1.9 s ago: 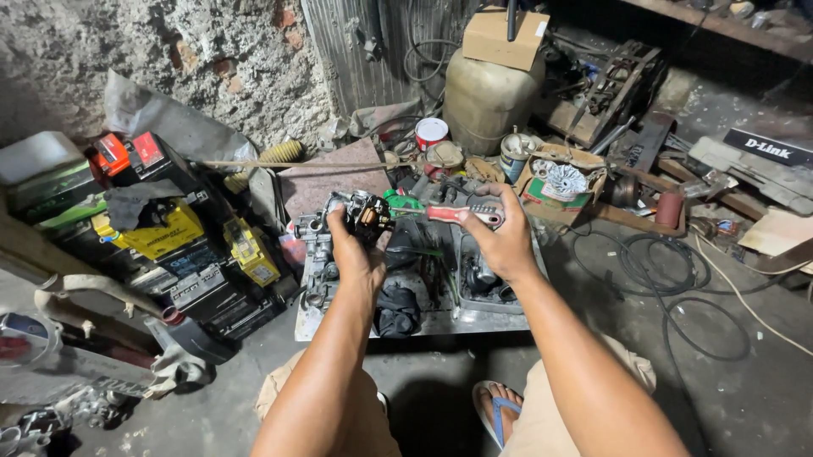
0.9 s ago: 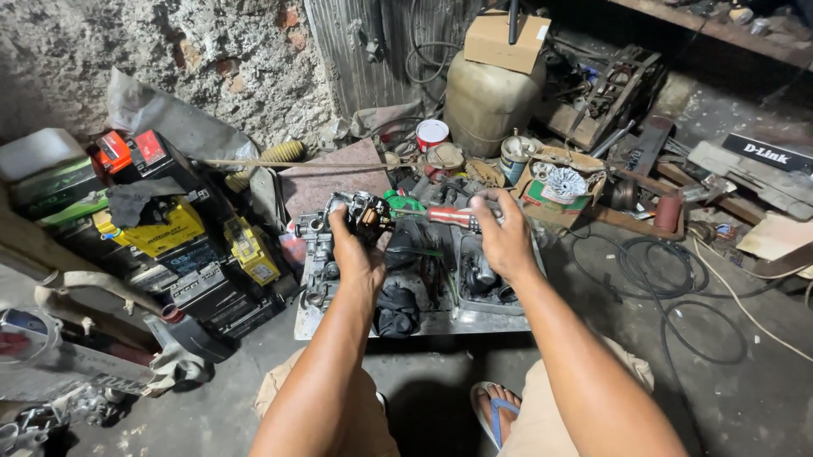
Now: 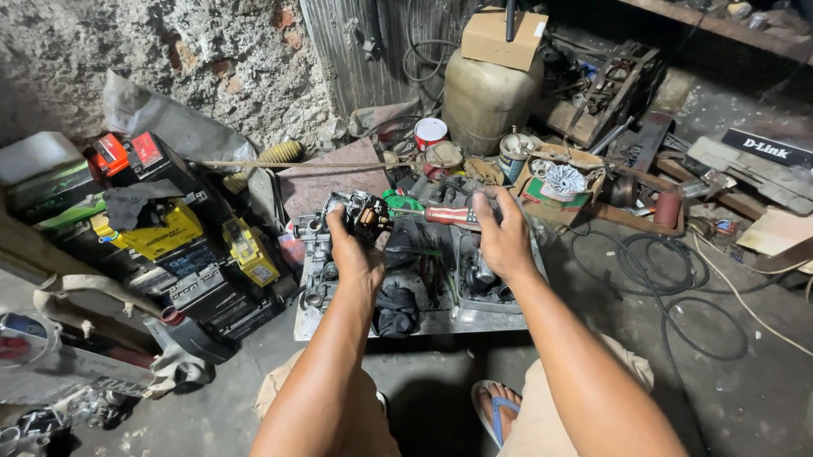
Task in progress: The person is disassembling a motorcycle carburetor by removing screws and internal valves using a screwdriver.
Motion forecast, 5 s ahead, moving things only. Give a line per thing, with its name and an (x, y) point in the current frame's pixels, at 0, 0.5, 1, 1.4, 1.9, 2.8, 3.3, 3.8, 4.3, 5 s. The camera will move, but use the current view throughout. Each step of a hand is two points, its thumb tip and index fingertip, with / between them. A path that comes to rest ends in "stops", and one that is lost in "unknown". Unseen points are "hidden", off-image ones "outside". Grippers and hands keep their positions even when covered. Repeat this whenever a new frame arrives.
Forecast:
right hand: (482, 193)/(479, 193) (473, 199)/(471, 196) (470, 201)/(475, 192) (470, 206)/(476, 195) (468, 204)/(472, 195) (463, 209)/(473, 190) (465, 209)/(473, 192) (464, 209)/(471, 191) (458, 216)/(470, 194) (457, 221)/(477, 192)

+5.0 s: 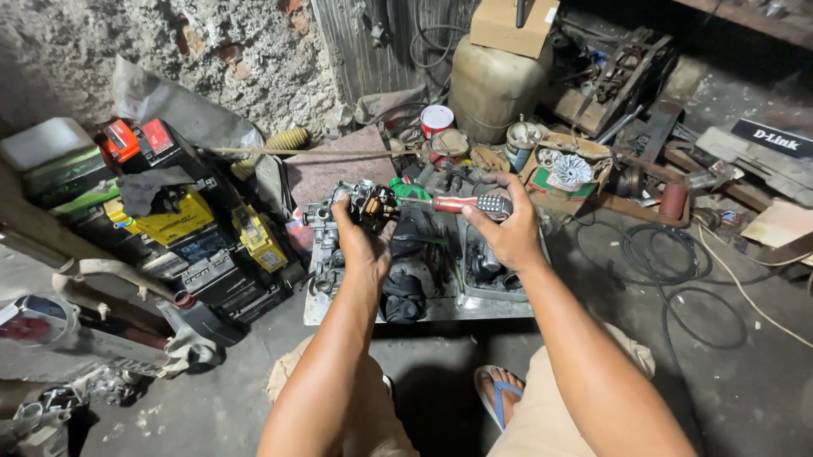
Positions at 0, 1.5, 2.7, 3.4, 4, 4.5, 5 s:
metal carburetor body: (367, 203) (373, 204) (387, 202) (444, 205) (472, 207) (483, 211) (475, 206)
stars-and-stripes handled screwdriver: (459, 204) (468, 200) (477, 199) (532, 215) (566, 221) (571, 224) (565, 212)
orange-brown carburetor float: (372, 206) (377, 205) (390, 203) (451, 208) (480, 210) (489, 213) (480, 209)
left hand: (342, 188)/(363, 192) (347, 188)/(371, 191) (361, 185)/(384, 189) (427, 188)/(443, 197) (461, 187)/(473, 197) (468, 186)/(484, 197) (459, 186)/(475, 197)
right hand: (464, 210)/(485, 182) (477, 199)/(494, 177) (483, 199)/(502, 179) (546, 219)/(552, 220) (575, 230)/(579, 223) (577, 233)/(583, 230) (575, 216)/(577, 217)

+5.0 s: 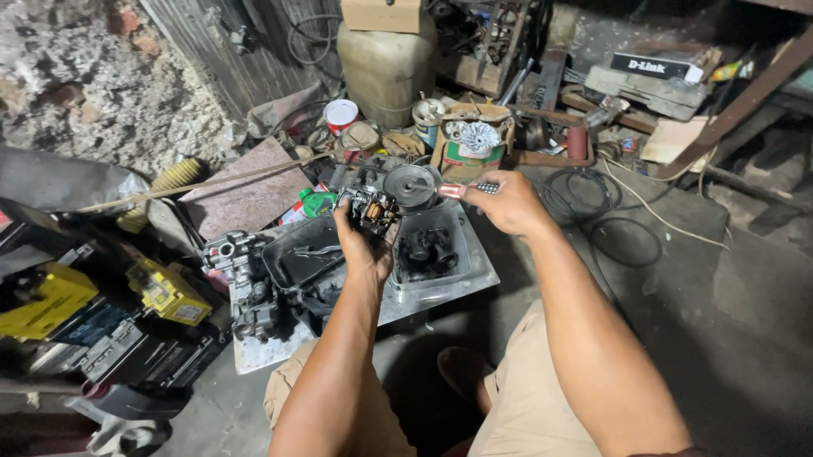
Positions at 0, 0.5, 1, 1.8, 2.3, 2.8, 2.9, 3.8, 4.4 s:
metal carburetor body: (368, 209) (334, 216) (307, 221) (318, 219) (317, 219) (321, 221) (319, 221) (322, 225) (313, 227)
stars-and-stripes handled screwdriver: (457, 190) (401, 176) (355, 204) (349, 203) (350, 200) (354, 199) (356, 198) (375, 193) (414, 191)
orange-brown carburetor float: (375, 211) (337, 215) (308, 218) (320, 211) (321, 209) (325, 209) (327, 208) (360, 204) (397, 198)
left hand: (343, 195)/(368, 199) (300, 201)/(329, 202) (272, 220)/(308, 212) (287, 223)/(345, 214) (291, 223)/(343, 212) (297, 226)/(339, 217) (293, 221)/(337, 212) (282, 218)/(327, 213) (267, 224)/(310, 217)
right hand: (466, 192)/(471, 192) (396, 197)/(401, 182) (323, 225)/(351, 220) (319, 226)/(354, 216) (324, 222)/(356, 220) (325, 221)/(358, 221) (326, 220)/(359, 220) (348, 216)/(381, 218) (392, 210)/(420, 213)

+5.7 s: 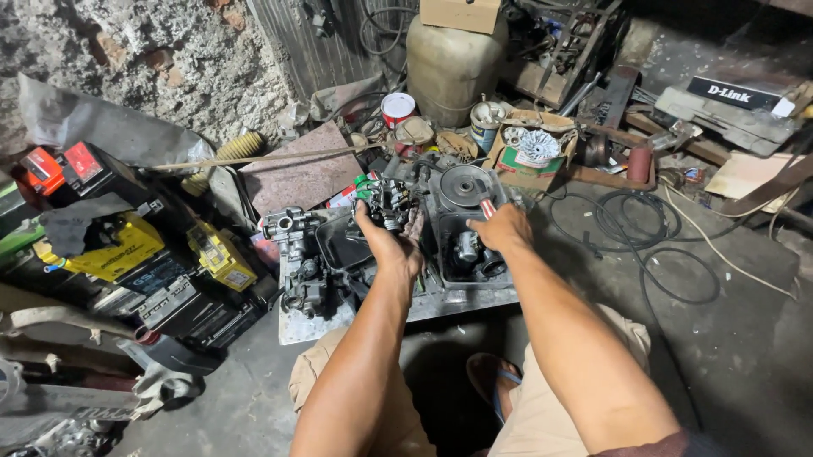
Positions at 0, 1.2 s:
metal carburetor body: (387, 203) (318, 219)
stars-and-stripes handled screwdriver: (488, 208) (395, 202)
left hand: (351, 193)/(389, 197) (280, 225)/(321, 204)
right hand: (473, 225)/(494, 223) (393, 219)/(398, 195)

